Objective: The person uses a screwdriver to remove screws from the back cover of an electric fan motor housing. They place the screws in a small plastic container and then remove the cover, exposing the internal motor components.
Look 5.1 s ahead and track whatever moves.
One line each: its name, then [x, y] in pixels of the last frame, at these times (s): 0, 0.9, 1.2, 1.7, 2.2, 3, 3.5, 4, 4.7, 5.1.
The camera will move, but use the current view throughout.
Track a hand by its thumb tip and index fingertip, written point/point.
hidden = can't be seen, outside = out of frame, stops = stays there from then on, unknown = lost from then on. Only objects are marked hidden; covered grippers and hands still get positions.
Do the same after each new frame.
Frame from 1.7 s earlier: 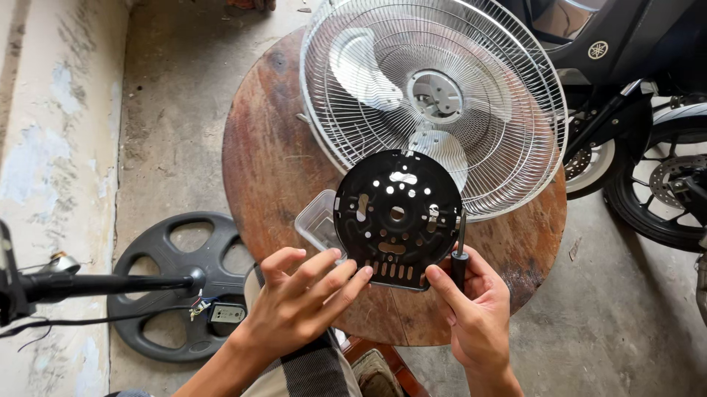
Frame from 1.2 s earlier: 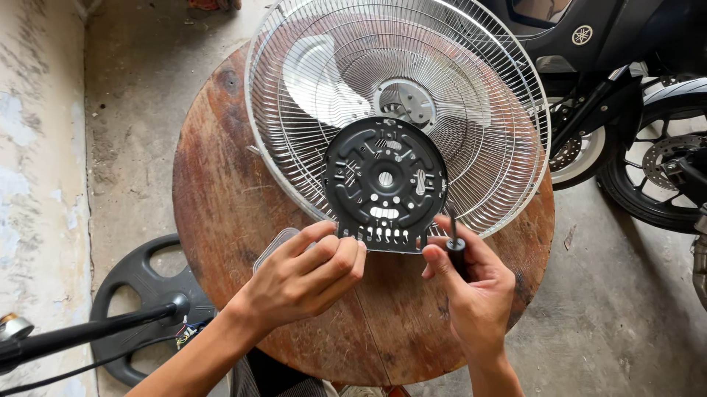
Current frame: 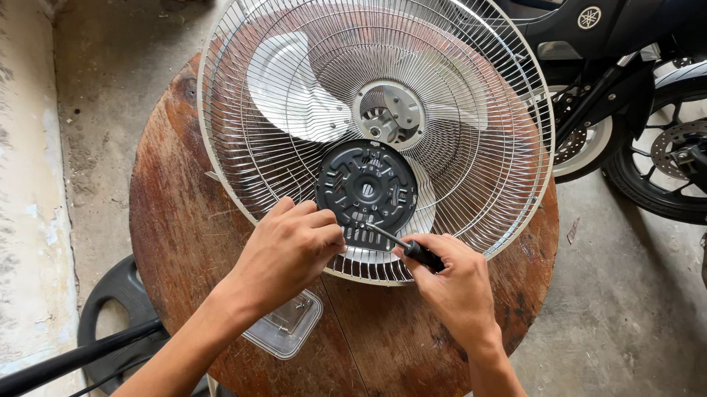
black-handled screwdriver: [409, 247] [383, 278] [326, 313] outside outside outside outside outside outside outside
left hand: [344, 249]/[330, 249] [278, 323]/[265, 320] [199, 383]/[189, 379] outside outside outside outside outside outside outside
right hand: [401, 255]/[403, 242] [363, 285]/[378, 264] [306, 325]/[321, 296] outside/[153, 380] outside outside outside outside outside outside

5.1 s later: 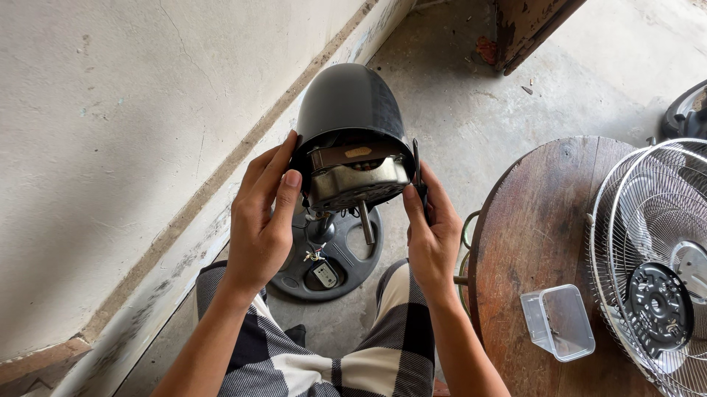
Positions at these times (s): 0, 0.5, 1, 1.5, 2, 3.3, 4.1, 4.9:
black-handled screwdriver: [419, 183] [413, 165] [413, 154] [418, 160] [419, 141] [515, 249] [465, 339] [424, 321]
black domed motor cover: [351, 116] [348, 106] [352, 101] [361, 105] [360, 103] [451, 213] [394, 300] [353, 312]
left hand: [295, 173]/[293, 136] [288, 161]/[291, 128] [285, 132]/[298, 111] [290, 129]/[310, 111] [295, 163]/[300, 131] [400, 269]/[373, 229] [343, 321]/[337, 278] [297, 326]/[302, 293]
right hand: [409, 191]/[417, 162] [420, 176]/[414, 154] [409, 165]/[412, 143] [403, 162]/[415, 141] [405, 149]/[413, 135] [496, 246]/[506, 232] [445, 336]/[457, 318] [413, 322]/[407, 309]

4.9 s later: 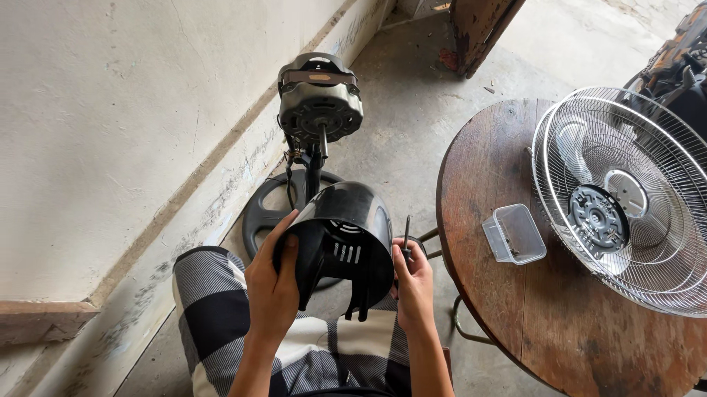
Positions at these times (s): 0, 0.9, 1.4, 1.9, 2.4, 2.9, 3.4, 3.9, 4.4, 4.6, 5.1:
black-handled screwdriver: [405, 249] [388, 278] [405, 251] [406, 269] [402, 278] [394, 285] [415, 280] [456, 284] [544, 299] [566, 305] [627, 308]
black domed motor cover: [340, 237] [338, 247] [336, 239] [332, 231] [344, 226] [346, 224] [360, 226] [417, 222] [511, 230] [537, 231] [615, 236]
left hand: [291, 240]/[294, 215] [280, 241]/[288, 230] [289, 256]/[308, 251] [265, 238]/[267, 213] [335, 266]/[286, 198] [340, 250]/[295, 198] [347, 249]/[313, 197] [410, 251]/[366, 189] [495, 253]/[484, 198] [514, 263]/[522, 204] [586, 281]/[625, 211]
right hand: [395, 248]/[391, 244] [396, 264]/[374, 245] [358, 277]/[395, 228] [344, 292]/[401, 239] [336, 292]/[395, 251] [341, 297]/[406, 252] [365, 295]/[410, 252] [398, 289]/[464, 257] [505, 292]/[551, 278] [539, 295]/[569, 285] [619, 301]/[614, 294]

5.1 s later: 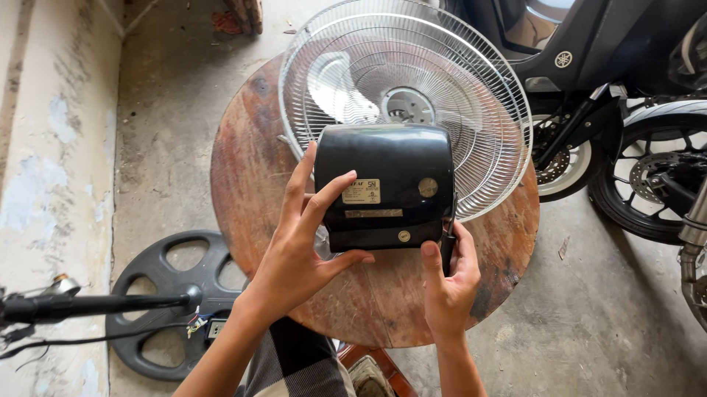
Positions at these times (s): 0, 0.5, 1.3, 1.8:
black-handled screwdriver: [447, 237] [475, 214] [485, 220] [467, 231]
black domed motor cover: [384, 185] [430, 156] [448, 149] [448, 152]
left hand: [373, 263]/[351, 176] [413, 214]/[419, 138] [427, 193]/[436, 140] [393, 218]/[394, 183]
right hand: [430, 244]/[440, 222] [461, 209]/[465, 198] [469, 216]/[480, 199] [454, 227]/[462, 209]

